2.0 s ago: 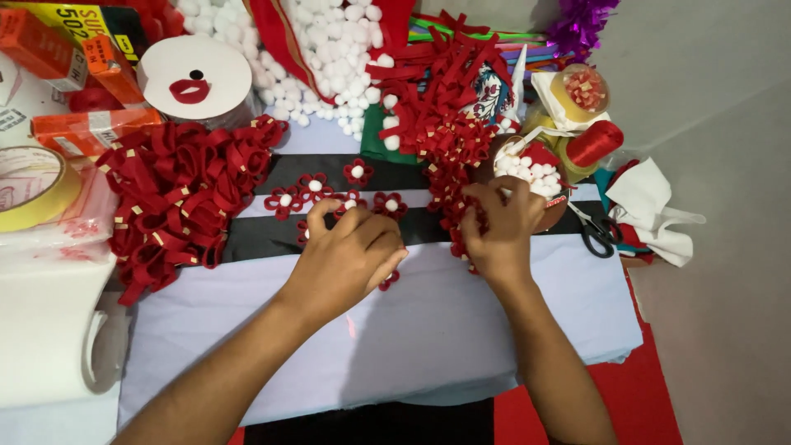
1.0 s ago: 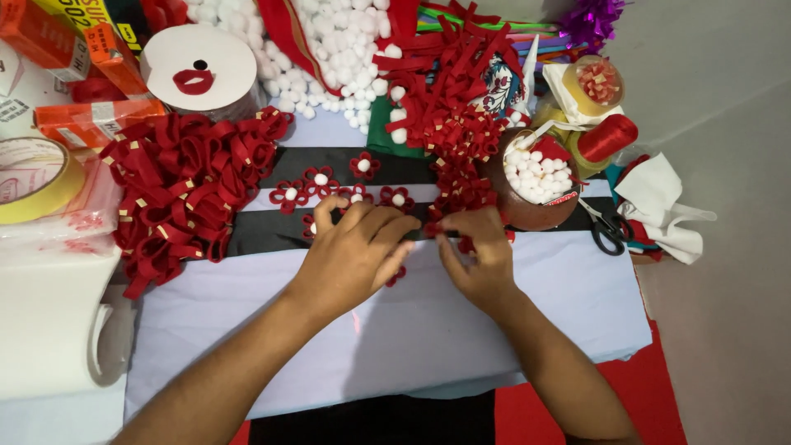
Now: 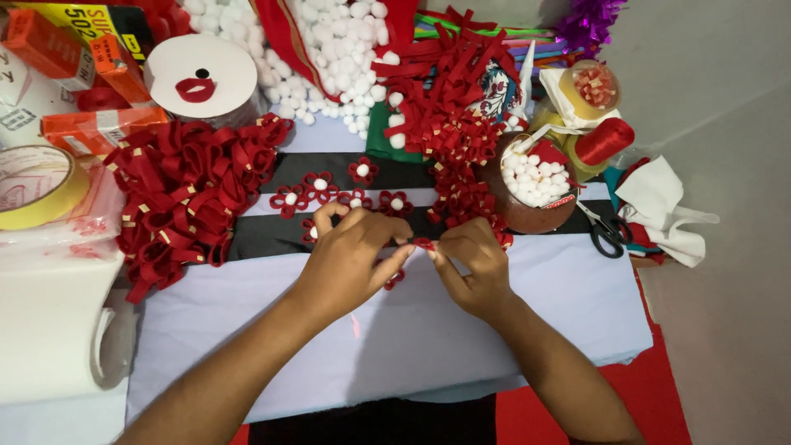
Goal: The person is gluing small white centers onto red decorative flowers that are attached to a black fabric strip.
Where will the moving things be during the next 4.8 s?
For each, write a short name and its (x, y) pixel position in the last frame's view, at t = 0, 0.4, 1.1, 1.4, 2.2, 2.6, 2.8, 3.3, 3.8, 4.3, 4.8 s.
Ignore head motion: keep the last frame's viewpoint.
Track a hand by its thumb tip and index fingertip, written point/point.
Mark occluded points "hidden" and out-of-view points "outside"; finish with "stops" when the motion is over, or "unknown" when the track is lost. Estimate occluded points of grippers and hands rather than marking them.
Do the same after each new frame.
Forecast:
left hand: (411, 250)/(406, 235) (413, 247)/(418, 235) (414, 251)/(413, 236) (419, 265)/(416, 240) (383, 244)/(395, 240) (382, 248)/(392, 248) (381, 249)/(392, 252) (381, 254)/(392, 251) (376, 239)/(394, 224) (381, 234)/(393, 222) (384, 234)/(395, 225)
right hand: (430, 249)/(434, 252) (425, 246)/(432, 246) (415, 256)/(410, 244) (416, 255)/(415, 244) (426, 239)/(431, 237) (424, 250)/(426, 246) (420, 253)/(423, 249) (414, 257)/(416, 253) (461, 208)/(460, 207) (440, 221)/(431, 220) (439, 221)/(446, 220)

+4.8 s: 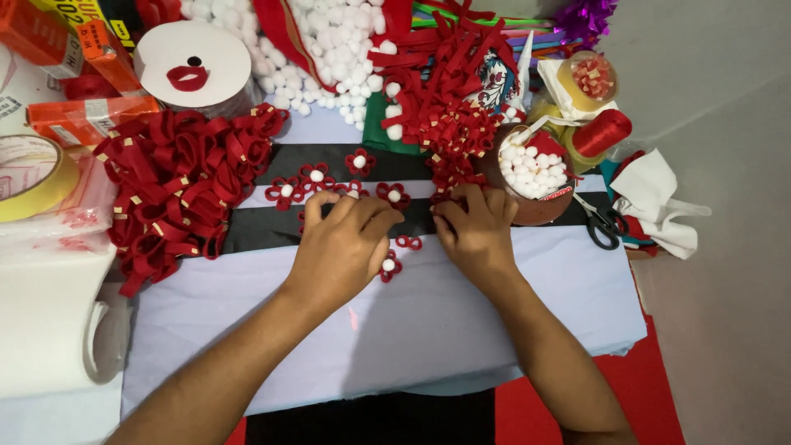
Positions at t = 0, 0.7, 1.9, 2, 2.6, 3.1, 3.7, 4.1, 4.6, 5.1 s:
left hand: (382, 227)/(394, 217) (422, 257)/(418, 219) (408, 242)/(411, 237) (403, 238)/(412, 237) (403, 226)/(417, 222) (388, 213)/(399, 209) (385, 211)/(397, 207) (384, 213)/(397, 211) (415, 246)/(411, 230) (411, 245)/(406, 246)
right hand: (437, 213)/(444, 213) (430, 250)/(426, 243) (444, 231)/(435, 231) (448, 230)/(438, 227) (473, 197)/(476, 193) (458, 202)/(466, 202) (458, 210)/(460, 209) (467, 205)/(467, 204) (429, 240)/(429, 237) (440, 232)/(438, 225)

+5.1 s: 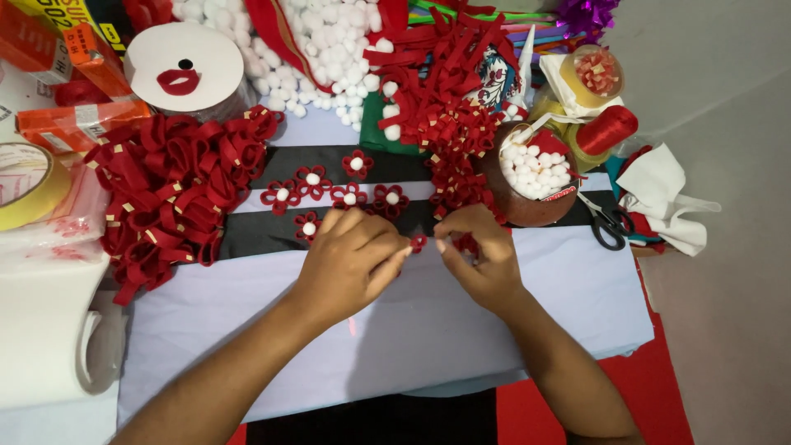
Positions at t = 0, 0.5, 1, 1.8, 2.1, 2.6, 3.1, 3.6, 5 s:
small red fabric loop: (418, 242) (422, 244) (417, 246) (413, 267) (413, 262) stops
left hand: (408, 250)/(403, 250) (411, 249)/(406, 243) (409, 249)/(399, 244) (400, 243)/(390, 238) (399, 243)/(391, 238) (399, 244)/(392, 238) (377, 246)/(391, 241) (371, 244)/(390, 239) (374, 246)/(394, 234)
right hand: (437, 236)/(436, 229) (427, 248)/(426, 232) (423, 250)/(419, 242) (416, 272)/(419, 270) (415, 269)/(418, 267) (414, 270)/(419, 262) (484, 202)/(469, 199) (425, 263)/(417, 247) (475, 194)/(473, 185)

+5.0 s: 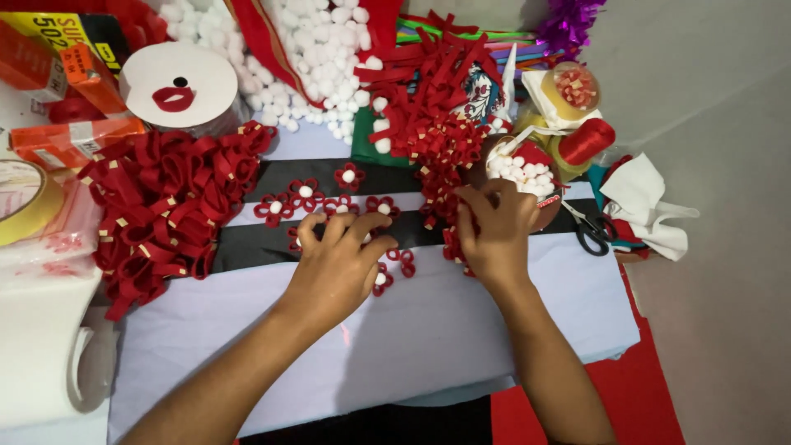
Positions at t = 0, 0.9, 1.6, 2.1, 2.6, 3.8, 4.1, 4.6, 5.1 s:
small red fabric loop: hidden hidden (425, 228) (403, 249) (387, 235) (388, 225) (389, 229) (393, 235) (405, 249)
left hand: (368, 256)/(387, 244) (371, 251)/(387, 244) (380, 242)/(387, 228) (402, 254)/(394, 239) (379, 232)/(372, 222) (378, 232)/(373, 223) (381, 235)/(376, 225) (389, 240)/(381, 229) (401, 252)/(397, 242)
right hand: (464, 204)/(462, 195) (460, 204)/(460, 204) (429, 237)/(428, 227) (421, 246)/(417, 232) (431, 221)/(418, 229) (431, 228)/(410, 234) (432, 219)/(433, 220) (445, 214)/(438, 214) (411, 254)/(411, 251)

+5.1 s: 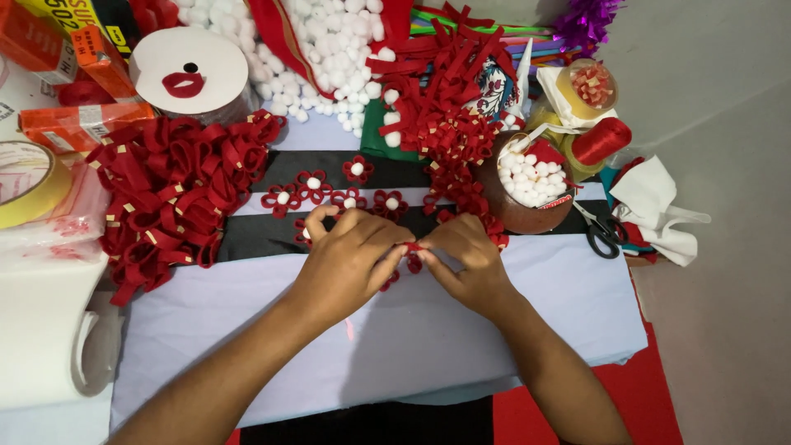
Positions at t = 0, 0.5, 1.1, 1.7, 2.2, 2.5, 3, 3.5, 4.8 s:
left hand: (408, 249)/(404, 239) (410, 254)/(410, 234) (404, 248)/(406, 222) (406, 254)/(400, 245) (395, 250)/(389, 244) (399, 256)/(391, 251) (393, 254)/(386, 250) (405, 267)/(400, 266) (405, 270)/(408, 265)

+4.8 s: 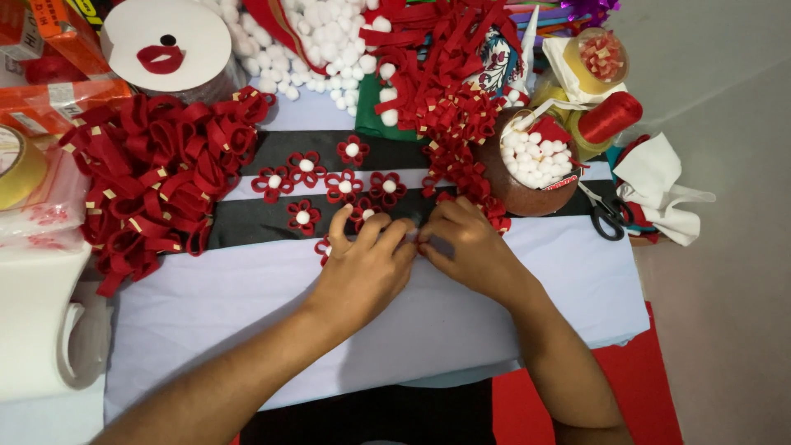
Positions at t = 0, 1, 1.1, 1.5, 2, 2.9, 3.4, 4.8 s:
left hand: (405, 254)/(408, 249) (404, 239)/(398, 231) (389, 232)/(384, 223) (372, 219)/(375, 216) stops
right hand: (423, 244)/(424, 240) (423, 233)/(426, 232) (427, 226)/(425, 226) (414, 223)/(402, 229) (420, 216)/(388, 233) (435, 216)/(413, 231) (422, 226)/(415, 228) (400, 235)/(398, 234)

